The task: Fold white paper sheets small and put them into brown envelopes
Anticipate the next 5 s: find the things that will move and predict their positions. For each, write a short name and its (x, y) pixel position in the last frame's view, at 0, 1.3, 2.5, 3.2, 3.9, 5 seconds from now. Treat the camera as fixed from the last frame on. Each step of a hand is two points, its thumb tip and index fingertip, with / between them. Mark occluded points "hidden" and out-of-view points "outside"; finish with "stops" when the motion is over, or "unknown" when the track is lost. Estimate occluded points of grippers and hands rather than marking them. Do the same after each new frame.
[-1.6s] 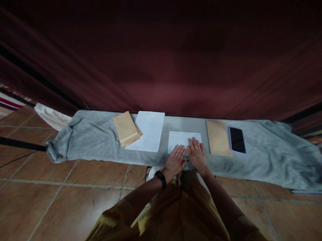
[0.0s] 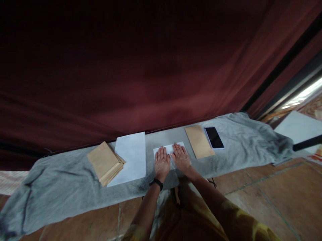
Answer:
left hand: (167, 157)/(165, 148) (163, 161)/(157, 153) (165, 170)/(161, 160) (178, 162)/(174, 153) (166, 157)/(162, 149) (161, 159)/(156, 152)
right hand: (172, 155)/(173, 146) (179, 165)/(182, 153) (171, 167)/(170, 157) (180, 167)/(178, 156) (178, 165)/(178, 154) (176, 154)/(179, 145)

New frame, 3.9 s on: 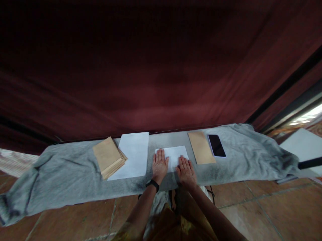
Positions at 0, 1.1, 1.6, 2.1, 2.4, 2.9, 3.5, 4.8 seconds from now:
folded white paper sheet: (172, 159) (172, 159) (171, 160) (171, 159) (173, 152) (173, 164) (171, 164) (170, 164)
left hand: (167, 158)/(163, 150) (162, 160)/(158, 152) (160, 160)/(159, 157) (160, 159)/(160, 160) (159, 160)/(160, 158) (161, 168)/(156, 155) (170, 167)/(171, 157) (165, 169)/(161, 159)
right hand: (178, 168)/(179, 157) (177, 157)/(180, 148) (177, 157)/(180, 149) (170, 172)/(167, 161) (183, 156)/(175, 151) (186, 170)/(178, 175) (171, 164)/(167, 157) (182, 165)/(184, 156)

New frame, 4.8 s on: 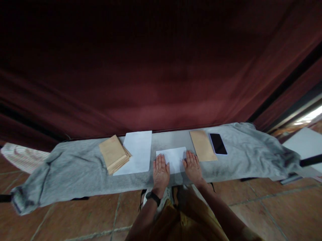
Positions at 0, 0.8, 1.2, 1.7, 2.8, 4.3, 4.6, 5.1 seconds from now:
left hand: (167, 165)/(164, 156) (168, 172)/(164, 162) (168, 172)/(164, 162) (153, 170)/(155, 163) (164, 168)/(162, 158) (171, 166)/(169, 156) (168, 164)/(164, 156) (187, 162)/(184, 154)
right hand: (183, 162)/(185, 153) (188, 162)/(190, 157) (187, 157)/(187, 160) (184, 180)/(177, 179) (186, 164)/(186, 158) (180, 165)/(181, 156) (182, 165)/(184, 155) (184, 168)/(183, 156)

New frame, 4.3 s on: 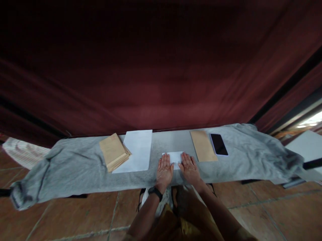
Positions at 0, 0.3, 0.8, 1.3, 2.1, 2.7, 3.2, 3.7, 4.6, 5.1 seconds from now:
left hand: (171, 165)/(169, 156) (168, 164)/(164, 155) (187, 162)/(184, 153) (171, 162)/(168, 153) (170, 163)/(168, 154) (174, 164)/(167, 154) (167, 164)/(163, 155) (184, 167)/(181, 157) (173, 170)/(167, 160) (171, 169)/(167, 159)
right hand: (180, 165)/(181, 155) (182, 165)/(184, 155) (184, 168)/(183, 156) (184, 165)/(184, 155) (176, 162)/(176, 153) (180, 164)/(182, 154) (185, 166)/(185, 156) (187, 168)/(185, 158) (180, 166)/(180, 156) (182, 167)/(181, 158)

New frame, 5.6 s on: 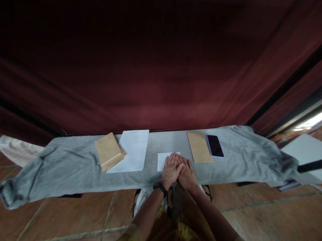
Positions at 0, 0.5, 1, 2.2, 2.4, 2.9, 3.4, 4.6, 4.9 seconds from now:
left hand: (181, 165)/(178, 156) (171, 164)/(168, 153) (164, 171)/(165, 161) (169, 169)/(165, 164) (163, 168)/(160, 157) (160, 166)/(163, 156) (171, 169)/(172, 159) (168, 166)/(166, 156) (181, 169)/(181, 159)
right hand: (180, 170)/(176, 159) (177, 168)/(177, 158) (177, 168)/(177, 158) (176, 163)/(174, 163) (182, 163)/(181, 160) (183, 166)/(181, 160) (178, 165)/(176, 159) (180, 167)/(180, 157) (183, 169)/(179, 158)

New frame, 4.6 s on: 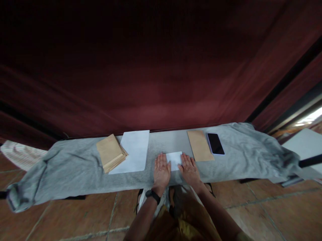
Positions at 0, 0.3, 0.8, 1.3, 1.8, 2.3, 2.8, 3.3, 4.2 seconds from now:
left hand: (169, 165)/(167, 156) (182, 167)/(182, 158) (178, 162)/(176, 153) (170, 162)/(165, 153) (168, 164)/(168, 154) (170, 164)/(165, 154) (177, 175)/(177, 163) (179, 179)/(178, 164) (179, 180)/(178, 164)
right hand: (181, 166)/(181, 156) (184, 168)/(180, 157) (182, 166)/(181, 156) (182, 165)/(181, 155) (172, 166)/(171, 158) (177, 164)/(177, 154) (179, 165)/(179, 155) (181, 176)/(178, 166) (181, 176)/(178, 166)

